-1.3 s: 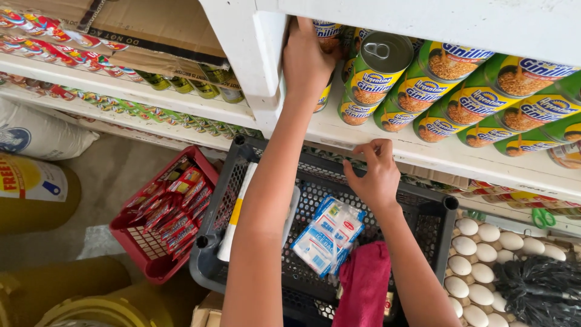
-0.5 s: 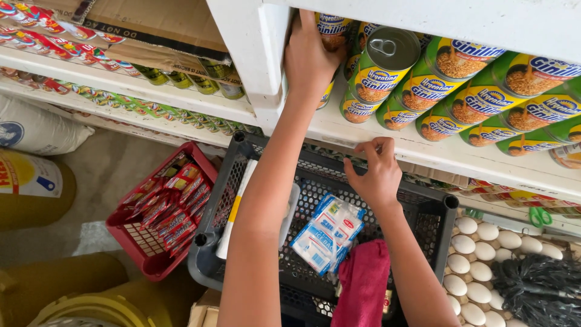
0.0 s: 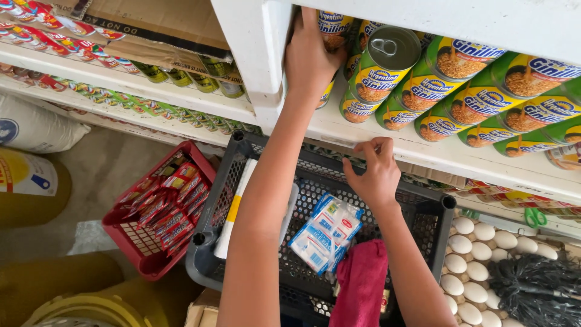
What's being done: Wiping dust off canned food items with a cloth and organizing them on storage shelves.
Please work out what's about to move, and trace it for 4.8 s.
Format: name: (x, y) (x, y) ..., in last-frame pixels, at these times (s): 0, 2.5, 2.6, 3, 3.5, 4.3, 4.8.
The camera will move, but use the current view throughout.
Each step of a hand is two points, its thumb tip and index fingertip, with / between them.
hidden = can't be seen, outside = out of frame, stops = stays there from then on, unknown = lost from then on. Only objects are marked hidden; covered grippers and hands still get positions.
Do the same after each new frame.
left hand: (343, 49)/outside outside outside outside outside outside outside

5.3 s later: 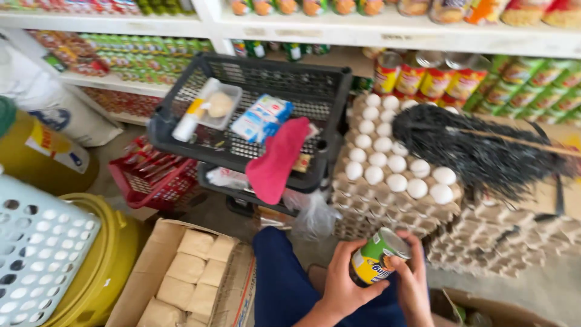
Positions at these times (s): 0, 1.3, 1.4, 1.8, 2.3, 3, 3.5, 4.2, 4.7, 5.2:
green and yellow Argentina Giniling can: (378, 258) (384, 212) (374, 205) (364, 237) (374, 229) (373, 221) (389, 221) (384, 212) (383, 212) (387, 215)
pink cloth: (278, 160) (317, 203) (355, 230) (344, 227) (359, 224) (350, 228) (364, 224) (365, 233) (359, 226) (369, 227)
left hand: (389, 285)/(368, 245) (307, 213)/(303, 196) (352, 245)/(347, 221) (348, 212)/(347, 189) (354, 208)/(363, 190) (354, 238)/(350, 214) (363, 235)/(359, 218) (371, 242)/(361, 223) (371, 238)/(367, 226) (373, 235)/(371, 219)
right hand: (394, 260)/(401, 234) (413, 205)/(394, 187) (400, 210)/(382, 194) (381, 228)/(374, 210) (397, 221)/(385, 205) (376, 218)/(381, 199) (400, 220)/(373, 207) (398, 219)/(381, 204) (399, 219)/(378, 209) (400, 220)/(384, 201)

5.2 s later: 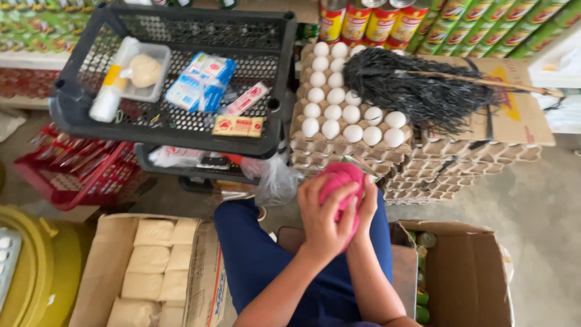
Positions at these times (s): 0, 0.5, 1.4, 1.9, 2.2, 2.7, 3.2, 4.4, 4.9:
green and yellow Argentina Giniling can: (360, 174) (359, 179) (364, 181) (355, 189) (355, 178) (357, 176) (357, 176) (355, 179) (354, 184)
pink cloth: (341, 189) (334, 201) (338, 195) (323, 204) (329, 195) (335, 196) (340, 194) (333, 198) (333, 212)
left hand: (354, 196)/(351, 181) (350, 202)/(343, 186) (353, 194)/(351, 179) (334, 170)/(335, 158) (351, 207)/(343, 192) (352, 209)/(353, 197) (354, 204)/(353, 192) (349, 204)/(348, 193) (328, 179)/(329, 165)
right hand: (373, 178)/(354, 161) (381, 173)/(354, 153) (382, 176)/(359, 157) (367, 180)/(360, 162) (376, 171)/(355, 156) (378, 172)/(353, 153) (381, 175)/(360, 152) (376, 174)/(357, 152) (386, 177)/(363, 141)

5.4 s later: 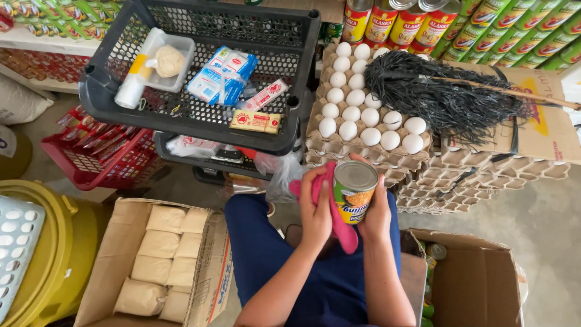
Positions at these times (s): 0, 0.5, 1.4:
pink cloth: (330, 207) (328, 184) (325, 174)
left hand: (328, 183)/(327, 172) (352, 186)/(348, 176) (351, 186)/(351, 175)
right hand: (384, 174)/(358, 158) (387, 187)/(371, 165) (375, 186)/(360, 173)

